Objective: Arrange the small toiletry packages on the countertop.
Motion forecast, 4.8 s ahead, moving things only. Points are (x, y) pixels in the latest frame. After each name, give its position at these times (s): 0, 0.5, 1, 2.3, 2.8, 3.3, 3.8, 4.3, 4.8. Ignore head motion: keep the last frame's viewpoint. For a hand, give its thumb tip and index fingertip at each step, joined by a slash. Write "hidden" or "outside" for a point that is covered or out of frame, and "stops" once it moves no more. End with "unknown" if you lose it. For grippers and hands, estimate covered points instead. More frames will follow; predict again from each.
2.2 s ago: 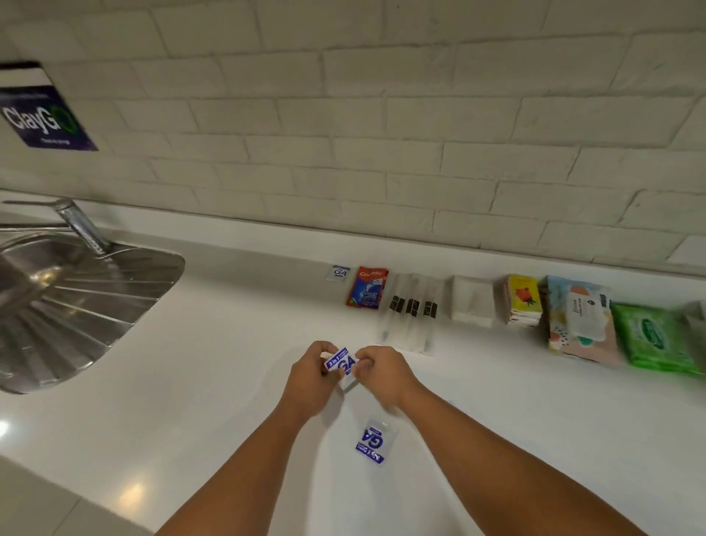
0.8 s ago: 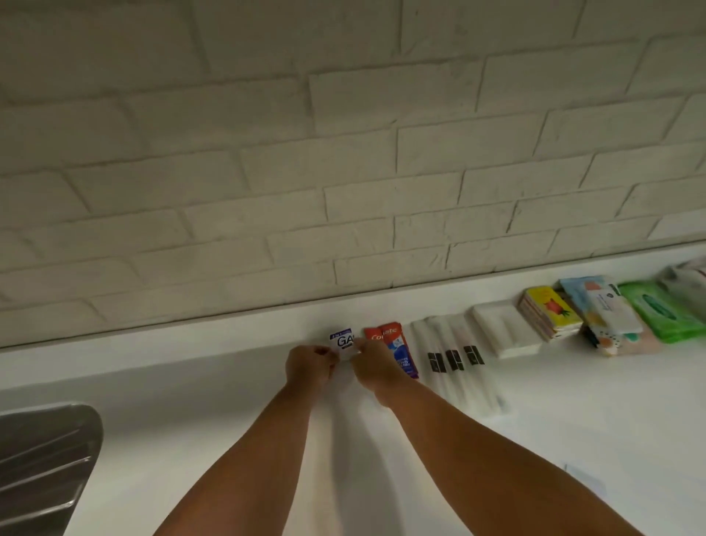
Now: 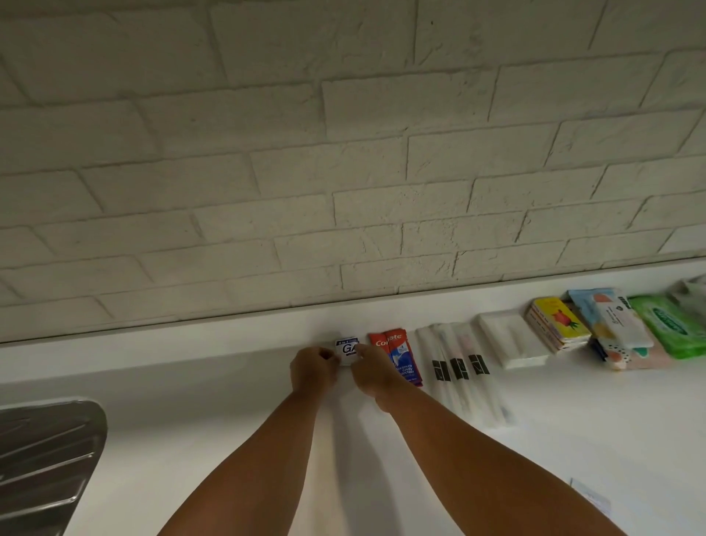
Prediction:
white and pink sachet: hidden hidden (464, 457) (446, 429) (364, 394) (317, 354) (322, 354) stops
left hand: (338, 358)/(339, 364) (361, 366)/(363, 362) (452, 455)/(446, 441) (434, 435)/(436, 431) (357, 406)/(362, 418) (322, 363)/(318, 369) (317, 357)/(312, 370) (330, 364)/(320, 354) (345, 361)/(343, 354)
right hand: (358, 368)/(356, 346) (385, 373)/(374, 352) (485, 446)/(474, 428) (463, 440)/(455, 443) (373, 404)/(366, 406) (357, 375)/(355, 352) (342, 376)/(350, 352) (350, 374)/(354, 351) (353, 369)/(353, 360)

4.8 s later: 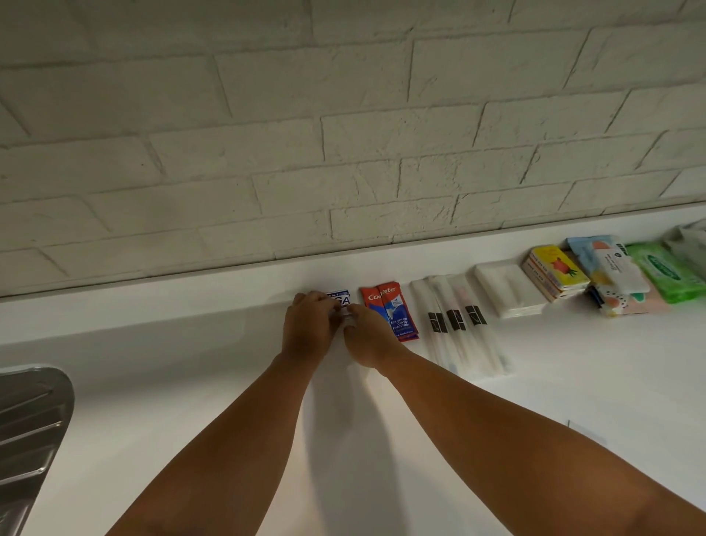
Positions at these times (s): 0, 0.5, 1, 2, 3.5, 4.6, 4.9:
white sachet with blue RD lettering: (558, 478) (558, 478) (558, 478) (533, 445) (311, 311) stops
left hand: (337, 315)/(335, 309) (343, 311)/(343, 299) (463, 393)/(459, 379) (493, 432)/(498, 430) (306, 315)/(302, 325) (321, 324)/(320, 309) (399, 362)/(396, 343)
right hand: (346, 322)/(346, 314) (370, 320)/(364, 303) (497, 385)/(474, 370) (504, 431)/(503, 444) (344, 316)/(342, 300) (347, 325)/(344, 310) (424, 362)/(417, 344)

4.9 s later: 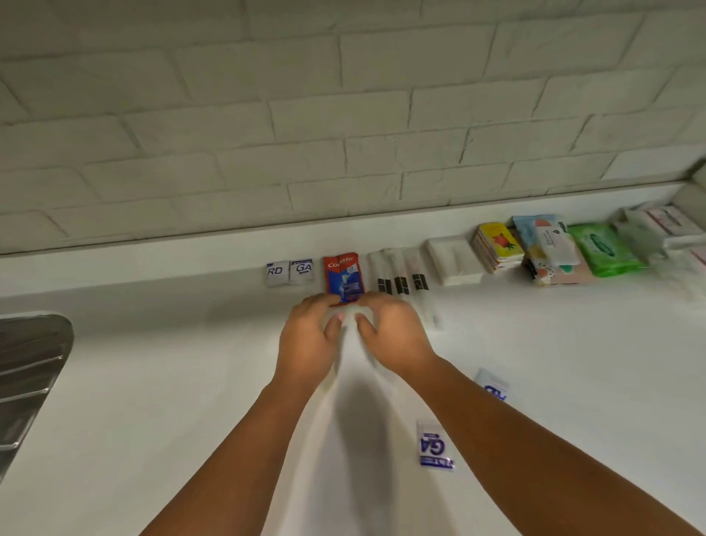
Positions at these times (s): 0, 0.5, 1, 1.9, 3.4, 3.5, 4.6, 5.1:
white sachet with blue GA lettering: (436, 445) (436, 445) (442, 445) (321, 327) (308, 270) (314, 272) (305, 273) (305, 273)
left hand: (338, 315)/(337, 300) (445, 445)/(437, 414) (462, 460)/(460, 446) (308, 335)/(312, 331) (298, 267)/(298, 266) (306, 267)/(309, 262) (508, 412)/(481, 390) (491, 410)/(498, 395)
right hand: (358, 315)/(357, 302) (458, 425)/(445, 395) (469, 443)/(474, 450) (337, 315)/(335, 320) (313, 272)/(313, 261) (319, 273)/(317, 260) (524, 406)/(513, 390) (512, 406)/(502, 401)

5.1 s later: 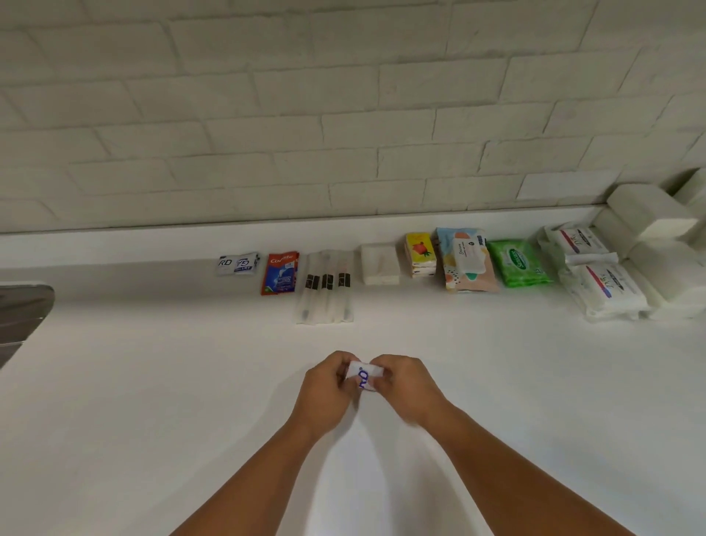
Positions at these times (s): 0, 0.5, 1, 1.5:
white sachet with blue RD lettering: (365, 376) (309, 338) (253, 306) (219, 261)
left hand: (353, 381)/(359, 368) (298, 344)/(299, 337) (237, 317)/(239, 312) (205, 268)/(206, 267)
right hand: (371, 379)/(366, 375) (317, 343)/(312, 358) (249, 307)/(240, 314) (235, 267)/(239, 257)

